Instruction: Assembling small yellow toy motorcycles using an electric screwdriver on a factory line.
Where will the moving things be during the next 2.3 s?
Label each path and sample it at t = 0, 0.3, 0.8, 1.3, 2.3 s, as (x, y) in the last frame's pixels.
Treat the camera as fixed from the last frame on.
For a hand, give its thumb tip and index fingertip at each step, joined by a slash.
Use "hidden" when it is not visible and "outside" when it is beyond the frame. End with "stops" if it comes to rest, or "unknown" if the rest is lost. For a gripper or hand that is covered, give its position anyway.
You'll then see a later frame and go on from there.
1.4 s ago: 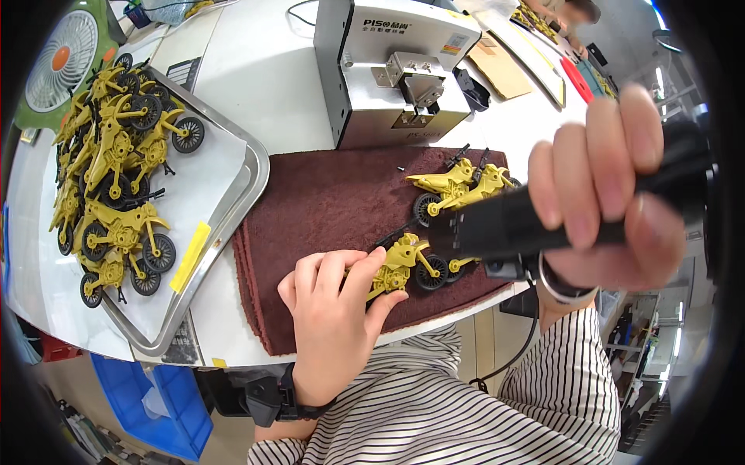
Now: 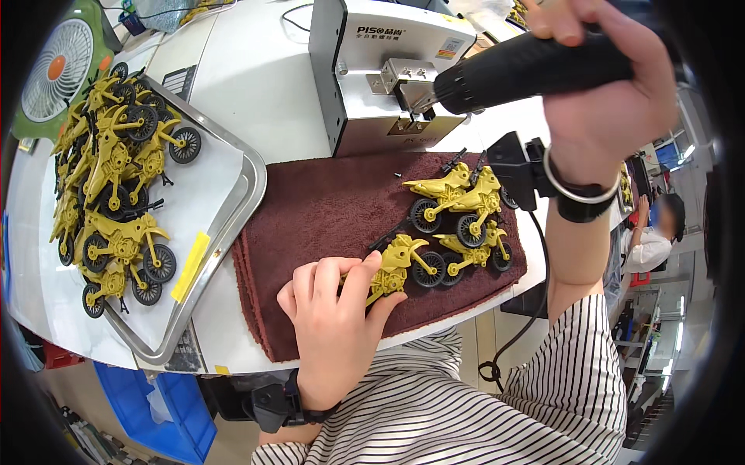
black electric screwdriver: (547, 66) (557, 68) (570, 254) (572, 271) (597, 143)
yellow toy motorcycle: (388, 267) (392, 268) (388, 269) (381, 269) (364, 267)
right hand: (627, 26)/outside (608, 20)/outside (613, 289)/(639, 227) (582, 311)/(616, 258) (691, 158)/(681, 107)

